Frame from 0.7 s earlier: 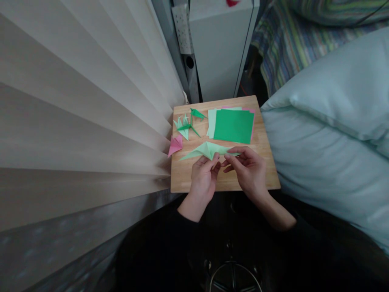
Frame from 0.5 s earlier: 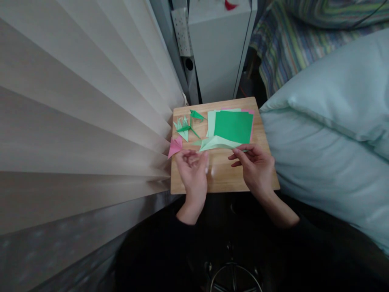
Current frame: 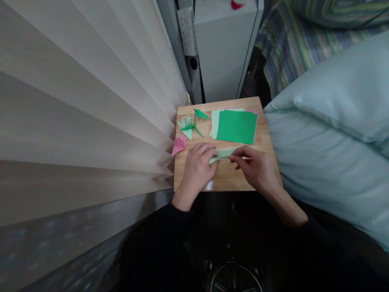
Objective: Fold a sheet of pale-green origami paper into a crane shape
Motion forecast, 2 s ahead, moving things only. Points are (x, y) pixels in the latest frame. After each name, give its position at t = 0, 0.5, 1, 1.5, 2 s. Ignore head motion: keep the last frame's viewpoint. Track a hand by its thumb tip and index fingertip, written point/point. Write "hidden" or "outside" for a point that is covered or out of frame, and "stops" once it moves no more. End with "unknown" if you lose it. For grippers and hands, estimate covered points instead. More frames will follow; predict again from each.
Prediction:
pale-green partly folded origami paper: (221, 154) (219, 157) (221, 163) (222, 168) (223, 167)
left hand: (217, 160)/(218, 159) (219, 155)/(214, 146) (223, 163)/(221, 156) (228, 172)/(222, 163) (224, 168)/(218, 163)
right hand: (229, 156)/(232, 160) (235, 151)/(240, 155) (234, 155)/(240, 156) (229, 166)/(229, 166) (231, 166)/(229, 165)

